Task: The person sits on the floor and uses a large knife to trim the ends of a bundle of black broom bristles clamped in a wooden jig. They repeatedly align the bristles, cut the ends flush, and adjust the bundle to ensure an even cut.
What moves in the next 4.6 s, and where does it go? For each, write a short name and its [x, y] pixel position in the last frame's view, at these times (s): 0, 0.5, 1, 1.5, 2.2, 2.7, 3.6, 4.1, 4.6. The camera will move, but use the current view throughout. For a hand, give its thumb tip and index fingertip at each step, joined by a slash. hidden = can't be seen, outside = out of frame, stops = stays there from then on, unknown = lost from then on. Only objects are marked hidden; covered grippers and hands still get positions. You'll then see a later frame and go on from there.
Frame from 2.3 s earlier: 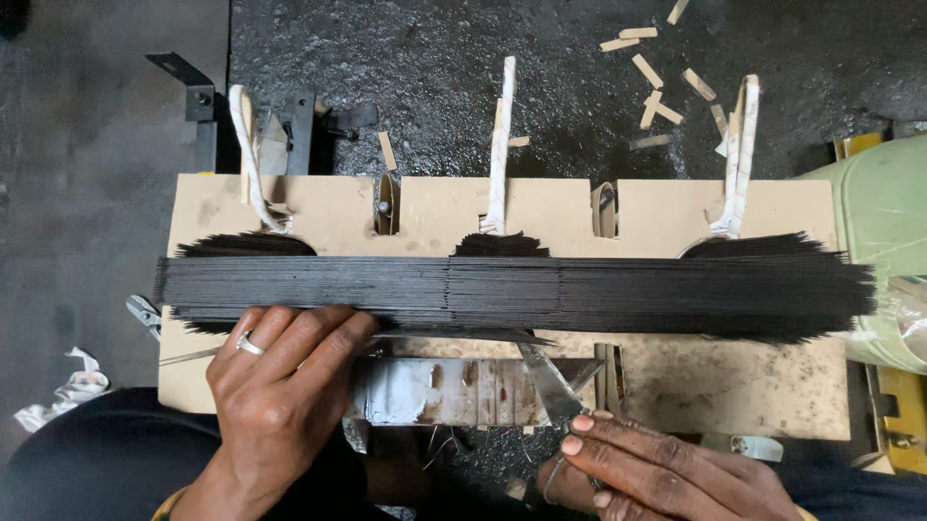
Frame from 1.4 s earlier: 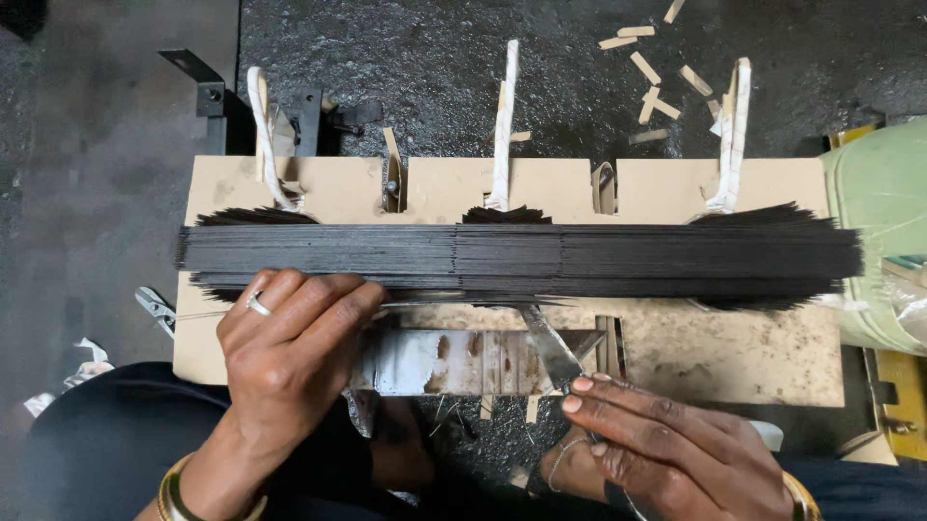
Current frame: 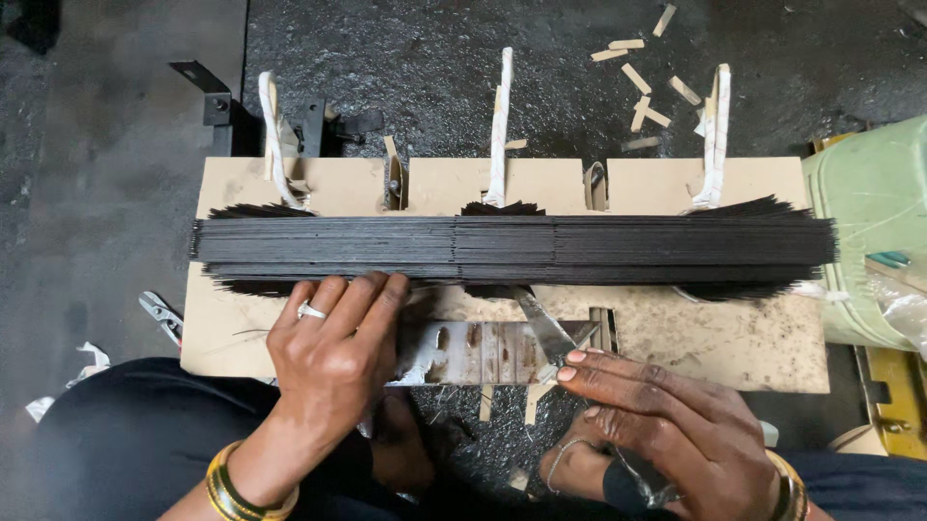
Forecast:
knife with dark wrapped handle: [572, 362] [614, 360] [652, 350] [562, 302] [529, 303] [423, 343] [365, 291] [363, 285] [329, 356]
left hand: [378, 303]/[394, 272] [383, 304]/[401, 269] [388, 273]/[389, 256] [370, 282]/[370, 266] [231, 284]/[215, 273] [221, 280]/[208, 266] [216, 277]/[201, 259] [214, 281]/[201, 264] [218, 291]/[214, 273]
right hand: [588, 460]/[600, 428] [656, 372]/[634, 367] [688, 365]/[698, 347] [556, 303]/[530, 262] [535, 300]/[511, 279] [390, 337]/[406, 293] [379, 297]/[375, 271] [382, 292]/[372, 271] [363, 398]/[337, 353]

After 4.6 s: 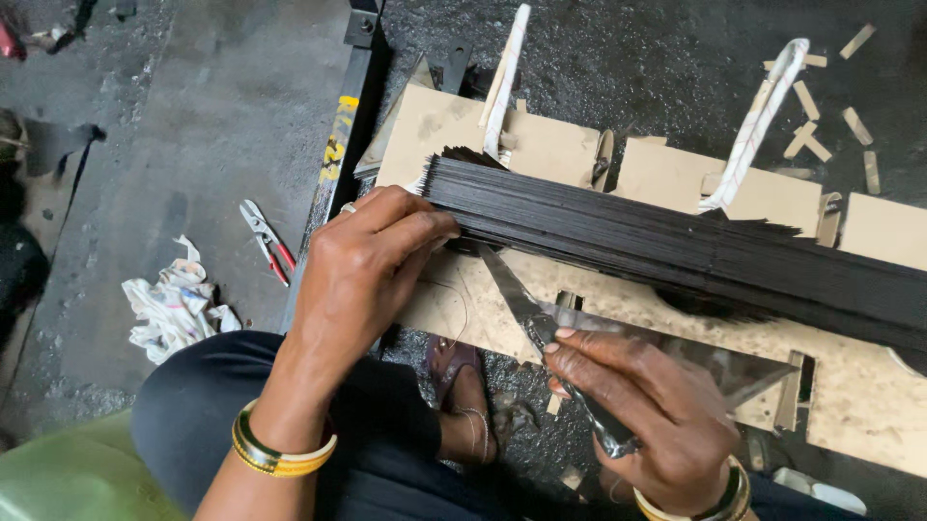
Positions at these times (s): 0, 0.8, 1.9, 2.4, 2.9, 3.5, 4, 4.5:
knife with dark wrapped handle: [550, 344] [582, 327] [847, 425] [891, 436] stops
left hand: [441, 242]/[449, 224] [428, 250]/[440, 227] [440, 253]/[444, 251] [432, 259]/[446, 253] [440, 260]/[448, 259] [441, 260]/[444, 258] [462, 268]/[463, 254] [464, 256]/[465, 246]
right hand: [570, 396]/[567, 345] [595, 339]/[597, 320] [759, 389]/[789, 365] [766, 332]/[761, 332] [772, 332]/[765, 336] [776, 335]/[771, 343] [775, 344]/[769, 342] [749, 329]/[756, 327]

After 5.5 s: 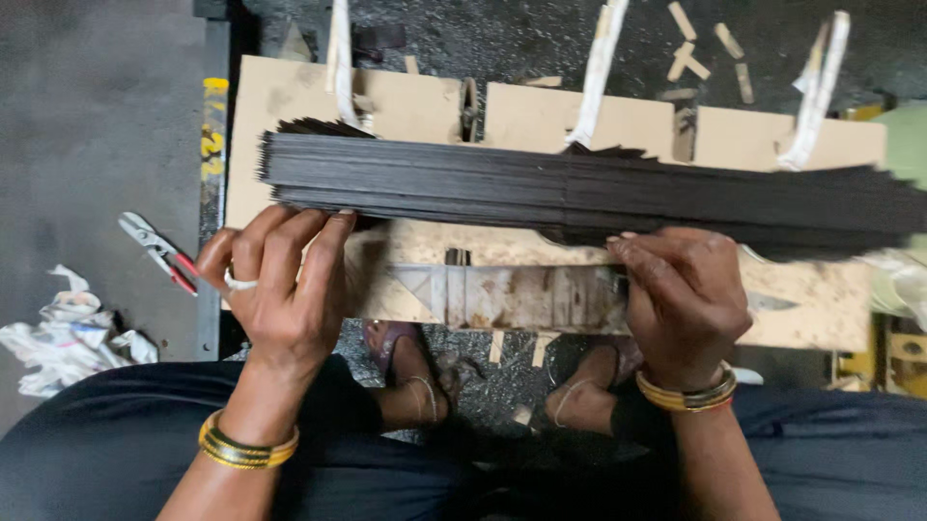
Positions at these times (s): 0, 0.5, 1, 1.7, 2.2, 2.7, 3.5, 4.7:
bunch of rust-striped metal sheets: [521, 297] [529, 297] [518, 291] [528, 296] [519, 299] [529, 288] [791, 245] [652, 321]
heavily rust-spotted metal sheet: hidden hidden hidden hidden hidden hidden [557, 310] [442, 271]
left hand: [356, 244]/[352, 223] [455, 353]/[475, 248] [444, 327]/[448, 253] [463, 314]/[465, 259] [442, 287]/[441, 269] [428, 267]/[440, 285] [466, 348]/[497, 274] [318, 321]/[339, 265]
right hand: [630, 251]/[630, 248] [577, 334]/[588, 264] [580, 329]/[581, 261] [613, 306]/[576, 258] [596, 302]/[600, 276] [582, 354]/[626, 269] [731, 352]/[805, 278] [696, 385]/[721, 304]

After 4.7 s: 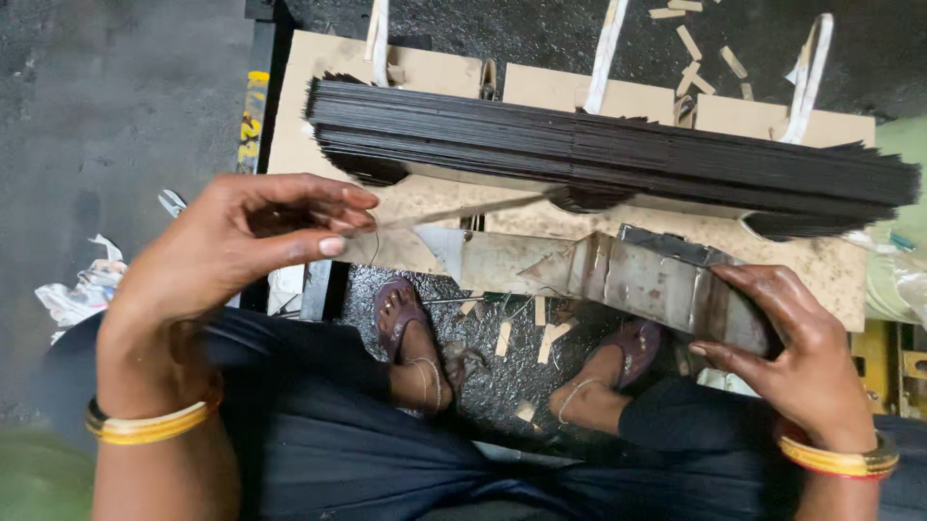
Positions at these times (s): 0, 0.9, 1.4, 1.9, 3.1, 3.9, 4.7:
bunch of rust-striped metal sheets: [652, 287] [621, 258] stops
heavily rust-spotted metal sheet: [456, 213] [746, 127] [623, 48] [552, 77] [501, 175] [481, 167] [476, 168]
left hand: [342, 245]/[365, 202] [486, 251]/[488, 195] [456, 247]/[482, 169] [460, 242]/[479, 171] [475, 245]/[482, 171] [433, 196]/[444, 144] [428, 195]/[441, 152]
right hand: [693, 350]/[718, 270] [668, 214]/[668, 194] [607, 136]/[639, 138] [568, 146]/[582, 137] [543, 182]/[512, 158] [518, 176]/[504, 165] [516, 191]/[512, 166]

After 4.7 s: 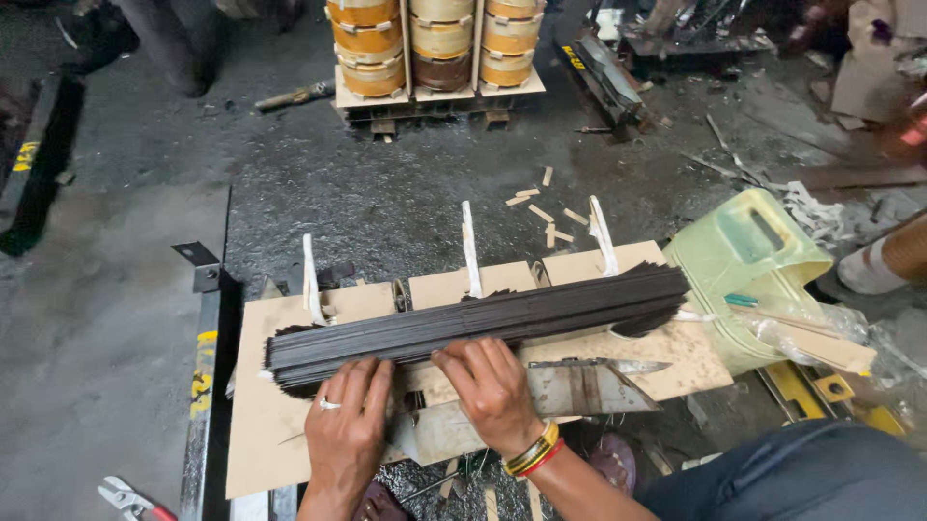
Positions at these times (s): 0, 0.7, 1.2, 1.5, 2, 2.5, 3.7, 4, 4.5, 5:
bunch of rust-striped metal sheets: [565, 389] [565, 389] [565, 389] [565, 389] [546, 395] [649, 368] stops
lightly rusted metal sheet: [442, 431] [442, 431] [442, 431] [442, 431] [499, 438] [505, 415] [497, 426] [499, 423] [465, 408] [468, 395]
left hand: [381, 394]/[383, 358] [377, 390]/[380, 355] [384, 397]/[386, 359] [402, 410]/[408, 376] [469, 472]/[462, 379] [469, 471]/[467, 394] [469, 478]/[456, 410] [473, 468]/[457, 408] [438, 450]/[425, 382] [473, 473]/[464, 413]
right hand: [448, 369]/[439, 352] [457, 365]/[441, 354] [452, 380]/[440, 354] [542, 369]/[517, 356] [596, 423]/[590, 359] [700, 402]/[696, 340] [557, 425]/[565, 421] [560, 422]/[566, 412] [561, 428]/[563, 422] [602, 422]/[592, 413]

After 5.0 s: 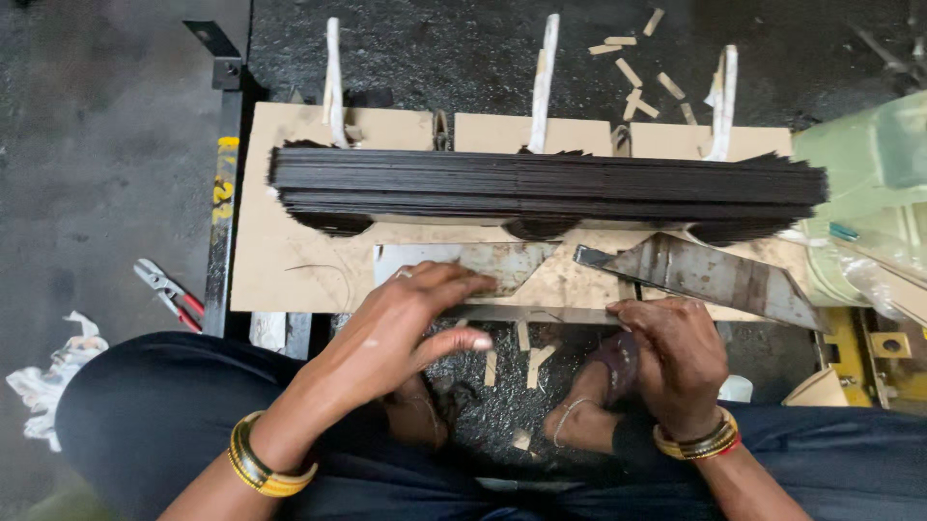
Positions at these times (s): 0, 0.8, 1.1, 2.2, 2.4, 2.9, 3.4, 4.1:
knife with dark wrapped handle: [594, 258] [594, 258] [594, 258] [645, 271] [653, 289] [698, 202] [669, 210] [646, 244]
bunch of rust-striped metal sheets: [713, 276] [689, 272] [682, 280] [790, 259] stops
grey pointed metal sheet: [529, 313] [527, 309] [492, 240] [503, 214] [487, 183] [494, 174] [499, 174] [498, 163]
left hand: [481, 345]/[484, 283] [477, 383]/[477, 267] [456, 322]/[453, 243] [430, 249]/[439, 220] [415, 226]/[415, 195] [422, 221]/[419, 188] [428, 218]/[424, 186] [428, 208]/[421, 177]
right hand: [636, 326]/[628, 314] [698, 317]/[740, 253] [693, 320]/[729, 260] [652, 293]/[652, 256] [664, 311]/[651, 280] [658, 237]/[674, 206] [637, 237]/[646, 210] [645, 285]/[647, 264]

